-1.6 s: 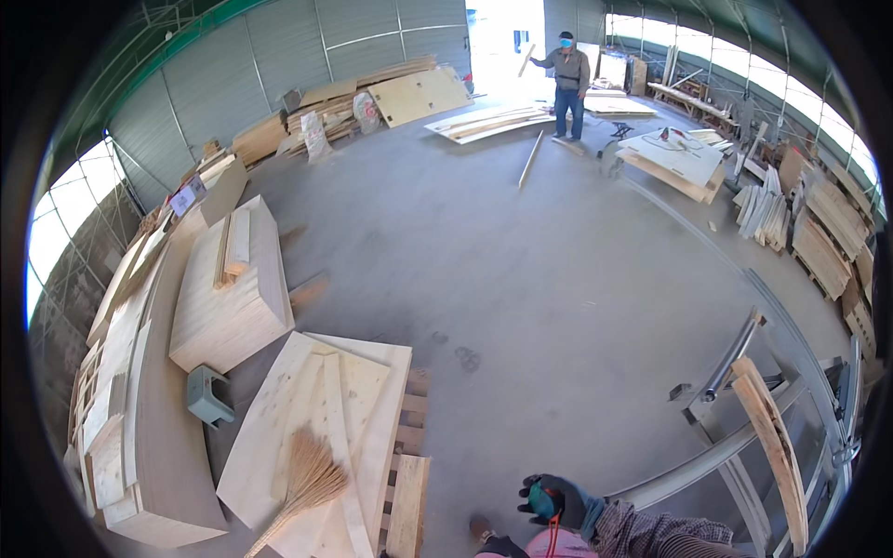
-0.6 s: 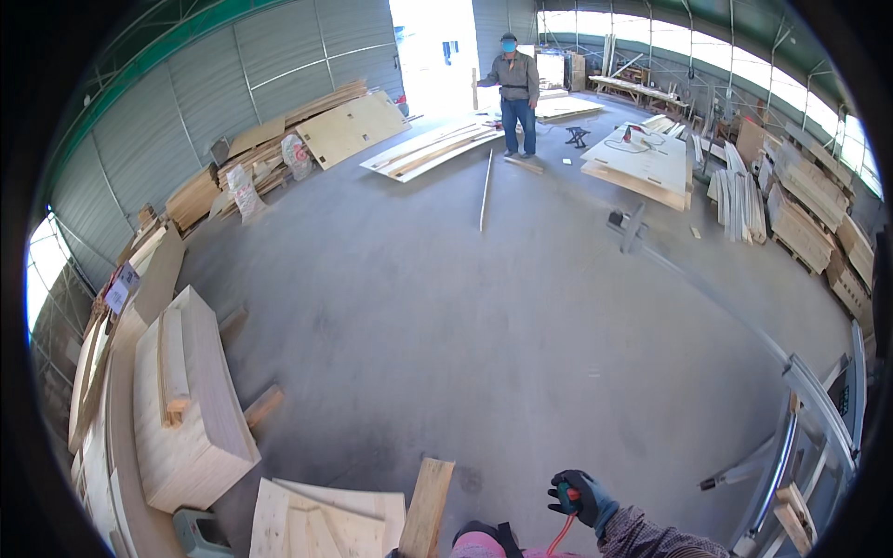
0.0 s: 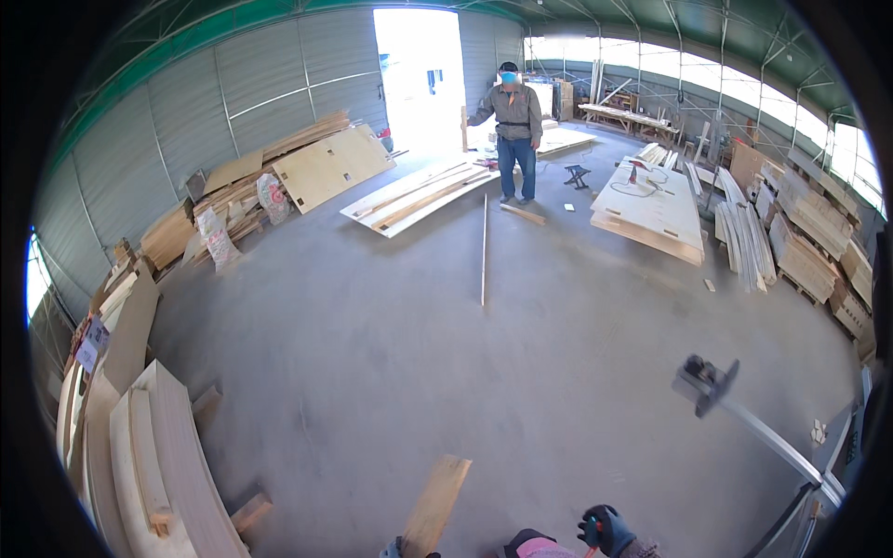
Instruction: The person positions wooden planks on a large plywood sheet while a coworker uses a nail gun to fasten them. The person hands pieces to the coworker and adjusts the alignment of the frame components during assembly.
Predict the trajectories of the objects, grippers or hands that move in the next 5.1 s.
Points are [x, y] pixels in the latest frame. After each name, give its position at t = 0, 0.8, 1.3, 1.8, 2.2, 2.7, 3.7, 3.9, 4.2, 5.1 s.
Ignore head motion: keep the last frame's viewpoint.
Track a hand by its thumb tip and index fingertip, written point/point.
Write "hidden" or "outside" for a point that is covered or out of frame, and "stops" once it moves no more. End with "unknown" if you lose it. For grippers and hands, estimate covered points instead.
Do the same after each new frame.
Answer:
green tape measure with orange strap: [593, 531] [473, 266] [475, 212] [476, 181] [477, 164] [488, 156] [489, 148] stops
short wooden plank: [435, 506] [393, 308] [421, 177] [428, 182] [461, 170] [488, 161] [488, 154] [488, 152] [487, 150] [479, 153]
left hand: [436, 557]/[395, 538] [401, 327]/[373, 333] [405, 166]/[408, 174] [410, 172]/[415, 181] [445, 159]/[450, 166] [423, 202]/[425, 203] [436, 174]/[437, 178] [444, 156]/[444, 159] [441, 123]/[441, 125] [448, 104]/[451, 106]
right hand: [594, 514]/[588, 516] [473, 252]/[468, 261] [501, 234]/[509, 237] [466, 181]/[465, 182] [476, 161]/[475, 168] [491, 154]/[487, 157] [491, 146]/[488, 150] [490, 144]/[487, 149] [489, 141]/[488, 145] [483, 143]/[481, 146]

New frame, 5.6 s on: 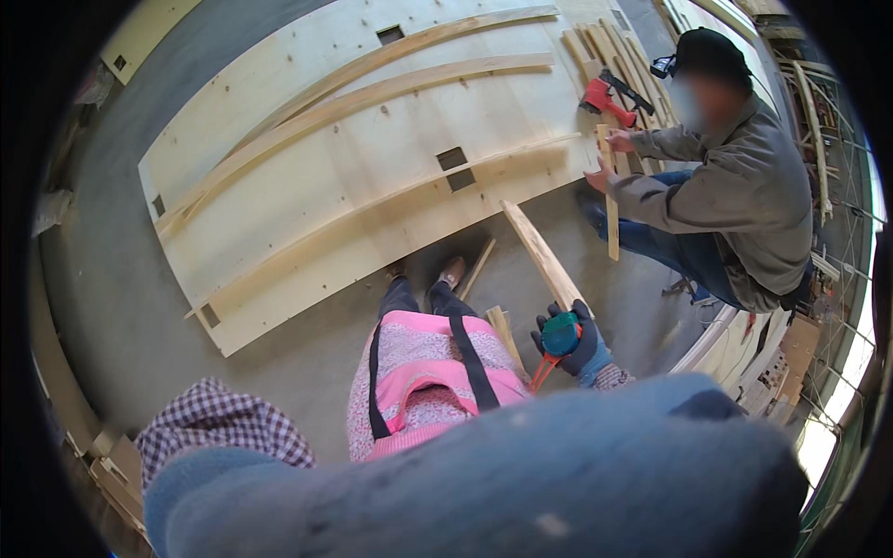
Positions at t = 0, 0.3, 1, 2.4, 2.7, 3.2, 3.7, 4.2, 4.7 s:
green tape measure with orange strap: [560, 333] [555, 331] [537, 334] [546, 380] [547, 382] [540, 374] [566, 410] [573, 420] [573, 340]
short wooden plank: [546, 259] [543, 256] [530, 259] [531, 275] [528, 278] [527, 280] [521, 288] [528, 304] [533, 256]
right hand: [577, 301]/[554, 308] [572, 298]/[548, 305] [559, 301]/[534, 307] [550, 362]/[542, 358] [556, 355]/[537, 362] [554, 344]/[530, 352] [573, 375]/[554, 391] [577, 386]/[561, 401] [579, 311]/[559, 321]

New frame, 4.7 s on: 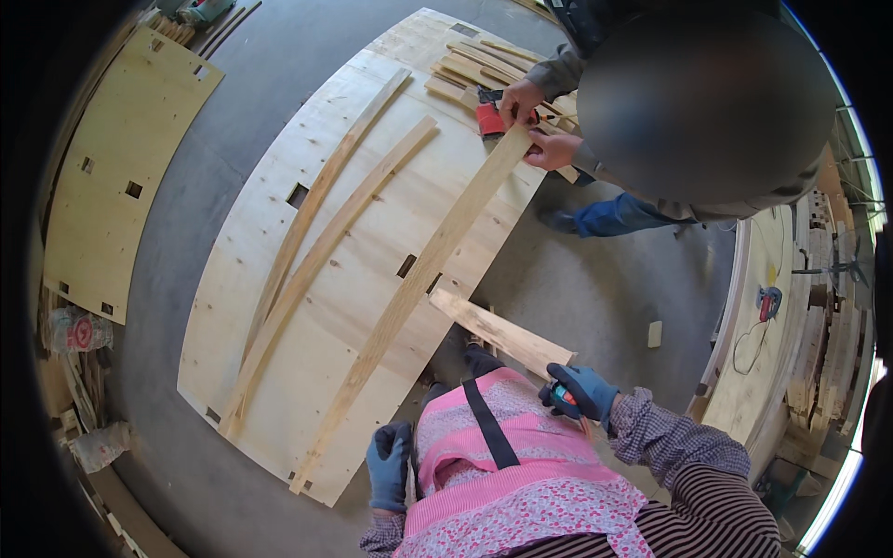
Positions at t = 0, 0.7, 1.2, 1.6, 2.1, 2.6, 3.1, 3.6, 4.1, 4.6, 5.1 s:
green tape measure with orange strap: [562, 396] [527, 306] [504, 273] [520, 297] [443, 392] hidden hidden hidden hidden hidden hidden
short wooden plank: [502, 333] [484, 249] [452, 215] stops
left hand: [406, 433]/[403, 428] [443, 436]/[442, 434] [455, 442]/[457, 445] [448, 433]/[450, 434] [401, 416]/[398, 405] [419, 426]/[413, 398] [417, 431]/[414, 403] [422, 428]/[415, 397] [425, 425]/[420, 396] [433, 427]/[427, 398] [439, 430]/[432, 401]
right hand: [553, 371]/[545, 384] [522, 276]/[512, 296] [501, 246]/[495, 260] [517, 270]/[506, 285] [432, 413]/[428, 374] [413, 452]/[411, 405] stops

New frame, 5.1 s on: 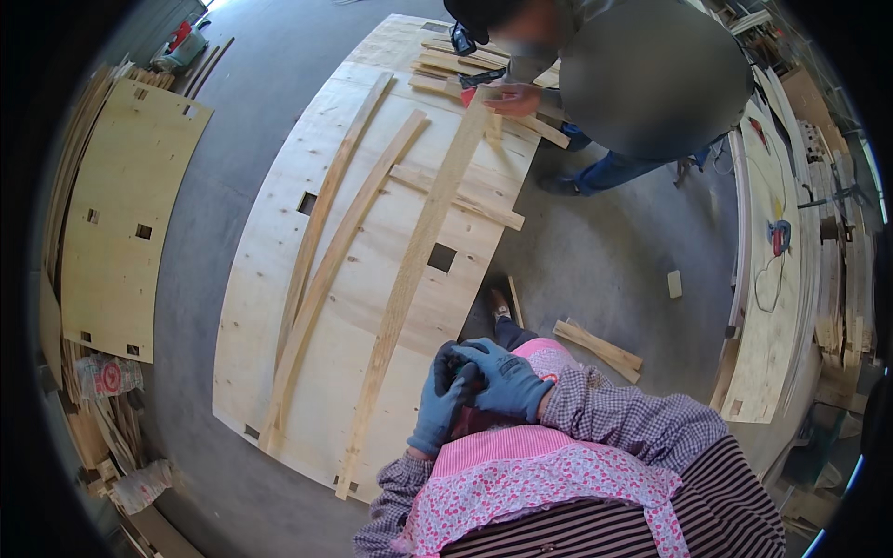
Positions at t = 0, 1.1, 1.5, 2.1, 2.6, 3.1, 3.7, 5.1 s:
green tape measure with orange strap: hidden [511, 298] [500, 211] [496, 208] [496, 208] [491, 209] [486, 213] [494, 233]
long wooden frame plank: [406, 283] [406, 283] [428, 266] [478, 236] [479, 244] [480, 246] [483, 250] [477, 254]
left hand: [470, 369]/[460, 345] [374, 397]/[392, 396] [373, 389]/[403, 397] [385, 374]/[403, 370] [389, 380]/[399, 374] [387, 390]/[389, 383] [380, 401]/[387, 388] [382, 389]/[369, 398]
right hand: [464, 397]/[453, 349] [492, 278]/[494, 267] [476, 185]/[489, 193] [472, 185]/[490, 190] [472, 184]/[491, 195] [472, 184]/[487, 197] [461, 194]/[478, 200] [472, 209]/[484, 224]

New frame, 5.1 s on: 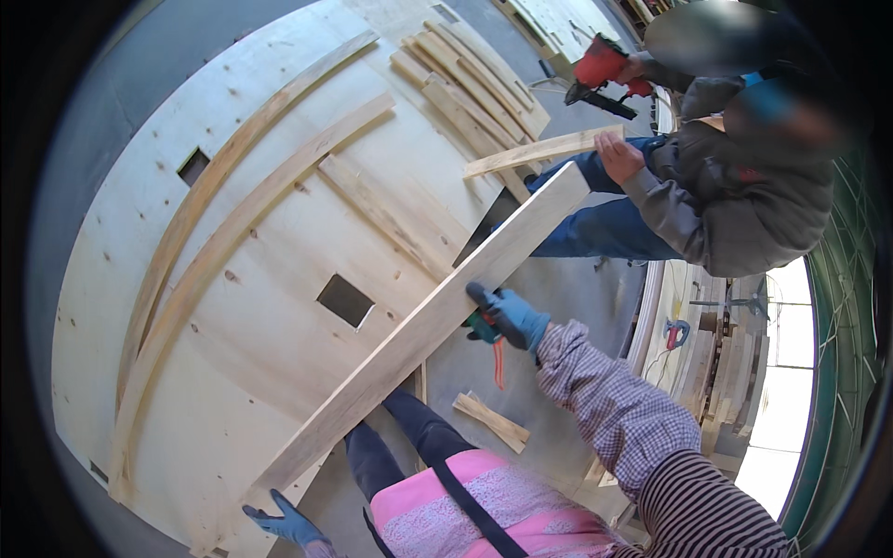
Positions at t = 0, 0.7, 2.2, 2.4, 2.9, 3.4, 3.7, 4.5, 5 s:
green tape measure with orange strap: [484, 325] hidden hidden hidden hidden [538, 380] [525, 365] [494, 329] [500, 319]
long wooden frame plank: [424, 329] [502, 328] [504, 341] [503, 343] [508, 342] [487, 319] [499, 333] [453, 282] [462, 288]
left hand: [274, 491]/[254, 498] [416, 460]/[373, 427] [412, 458]/[379, 440] [411, 463]/[373, 442] [407, 474]/[385, 414] [372, 460]/[372, 440] [391, 461]/[386, 443] [361, 398]/[348, 386] [367, 406]/[339, 379]
right hand: [468, 285]/[462, 300] [494, 395]/[474, 388] [514, 387]/[501, 369] [516, 392]/[502, 376] [527, 385]/[514, 384] [527, 375]/[508, 376] [533, 380]/[514, 382] [486, 265]/[462, 284] [492, 280]/[464, 280]

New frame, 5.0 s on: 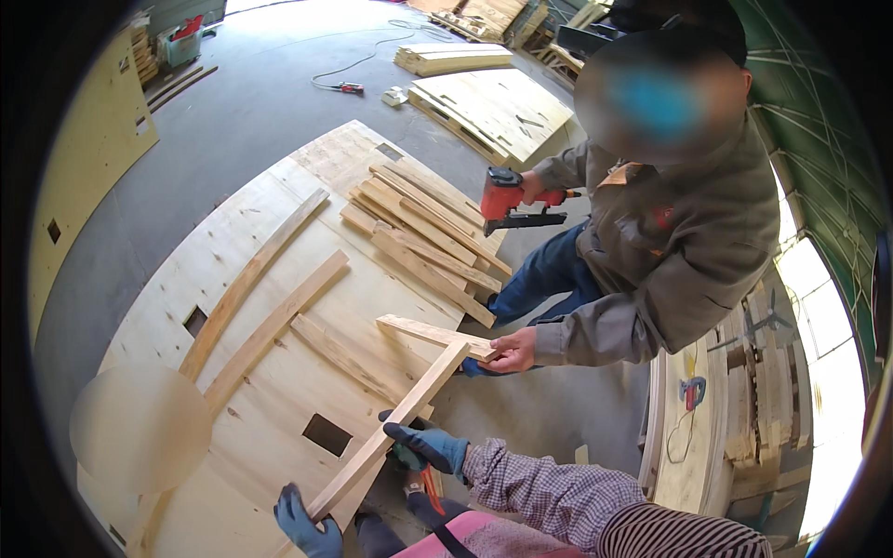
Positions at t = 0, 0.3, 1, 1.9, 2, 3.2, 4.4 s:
green tape measure with orange strap: [409, 453] [404, 434] hidden hidden hidden hidden [361, 429]
long wooden frame plank: [391, 428] [385, 420] [339, 387] [337, 391] [332, 392] [323, 396] [323, 407]
left hand: [321, 514]/[293, 492] [320, 541]/[329, 517] [268, 468]/[272, 457] [278, 452]/[281, 442] [283, 456]/[283, 447] [260, 473]/[264, 459] [264, 477]/[268, 463]
right hand: [389, 426]/[383, 424] [393, 408]/[382, 401] [346, 433]/[353, 420] [353, 429]/[350, 409] [352, 428]/[348, 409] [344, 409]/[347, 386] [339, 389]/[334, 387]

